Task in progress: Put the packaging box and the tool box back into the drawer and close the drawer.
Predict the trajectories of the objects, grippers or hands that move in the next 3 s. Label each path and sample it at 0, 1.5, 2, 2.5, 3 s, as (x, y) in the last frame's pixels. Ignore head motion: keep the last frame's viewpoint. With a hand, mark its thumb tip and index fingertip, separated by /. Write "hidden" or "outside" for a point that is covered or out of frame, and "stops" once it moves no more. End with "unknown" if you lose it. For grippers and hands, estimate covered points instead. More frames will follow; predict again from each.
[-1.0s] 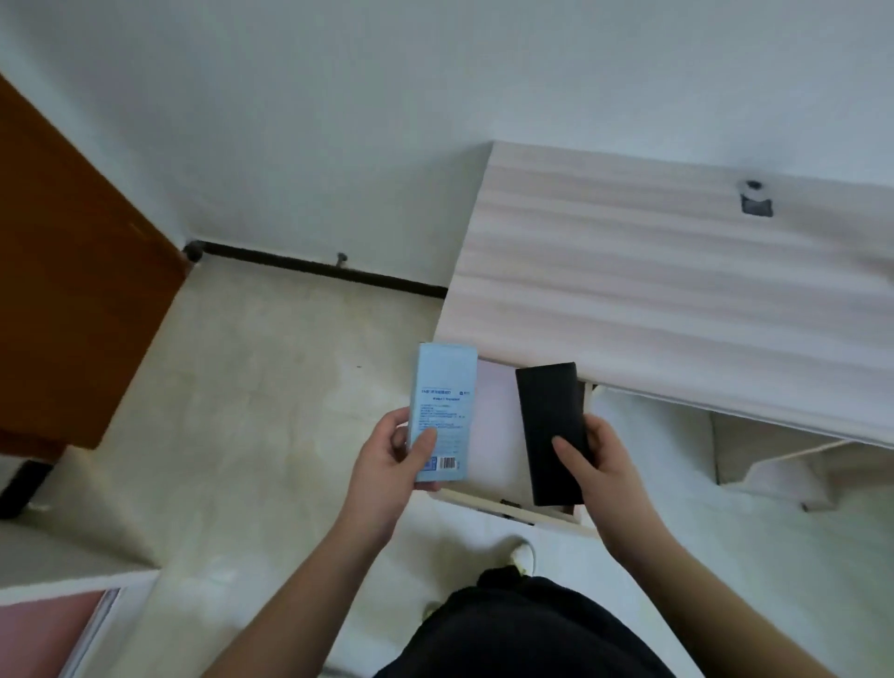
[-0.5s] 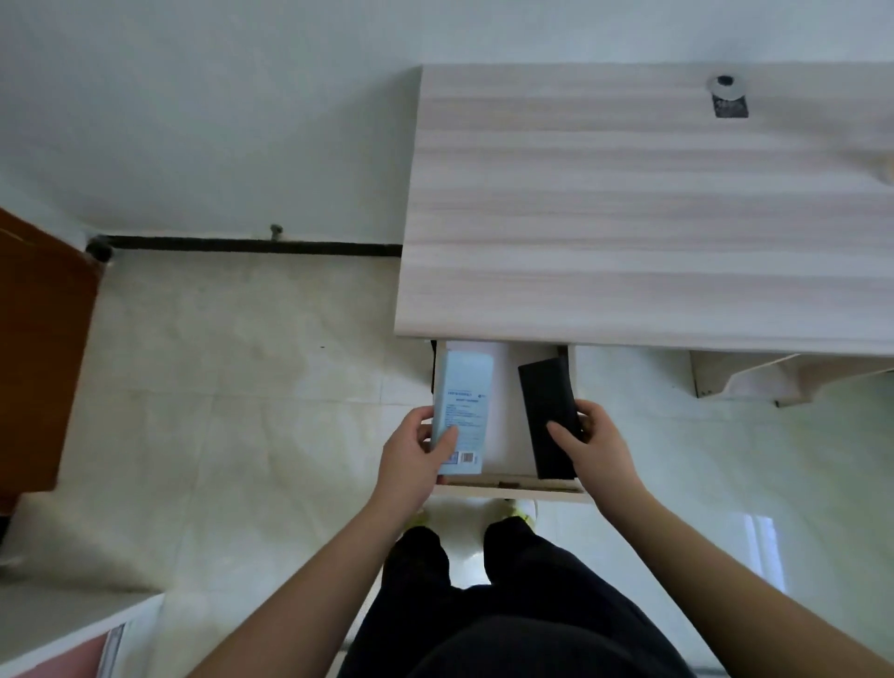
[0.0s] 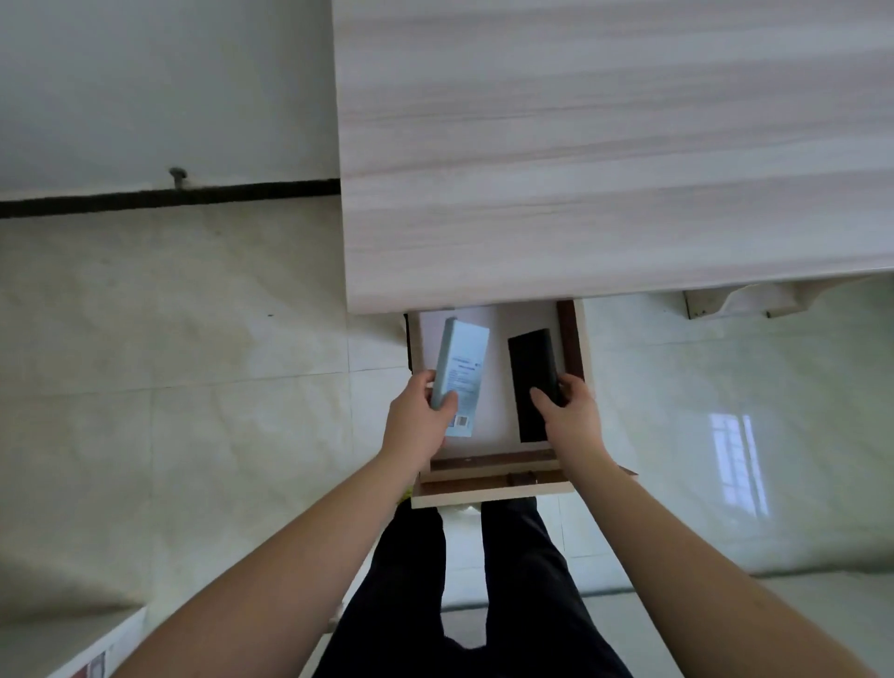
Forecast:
wooden desk drawer: (500, 398) (500, 398) (505, 390) (499, 341) hidden
left hand: (454, 390)/(441, 375) (399, 415)/(410, 392) (395, 477)/(442, 469) (389, 389)/(435, 380) (397, 318)/(433, 301)
right hand: (535, 389)/(557, 372) (624, 400)/(615, 386) (590, 469)/(583, 454) (585, 381)/(564, 373) (571, 315)/(553, 301)

